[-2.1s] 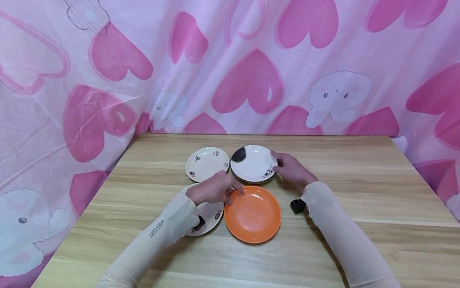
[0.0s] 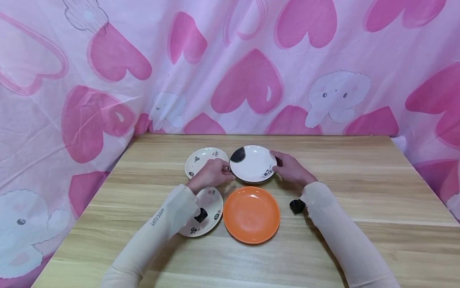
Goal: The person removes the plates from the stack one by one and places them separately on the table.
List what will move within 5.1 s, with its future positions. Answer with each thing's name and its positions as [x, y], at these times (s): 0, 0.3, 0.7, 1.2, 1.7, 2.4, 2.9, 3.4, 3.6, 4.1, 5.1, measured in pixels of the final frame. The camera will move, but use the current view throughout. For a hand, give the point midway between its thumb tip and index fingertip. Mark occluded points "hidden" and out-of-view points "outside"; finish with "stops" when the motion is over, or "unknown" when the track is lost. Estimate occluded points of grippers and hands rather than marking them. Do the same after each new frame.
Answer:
white plate with black patch: [253, 163] [254, 163] [255, 163] [258, 163] [264, 162] [267, 161] [269, 160] [273, 159] [274, 160] [276, 161] [293, 169]
right hand: [273, 159] [273, 158] [274, 158] [276, 159] [281, 159] [285, 158] [287, 157] [292, 156] [293, 156] [297, 157] [314, 166]

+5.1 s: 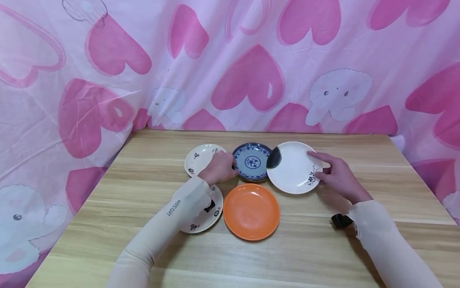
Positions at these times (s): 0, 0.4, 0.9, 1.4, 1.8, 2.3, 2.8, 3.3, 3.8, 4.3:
white plate with black patch: [294, 167] [303, 178] [305, 184] [308, 195] [310, 201] [310, 206] stops
right hand: [314, 164] [323, 173] [324, 179] [327, 189] [327, 194] [325, 199] stops

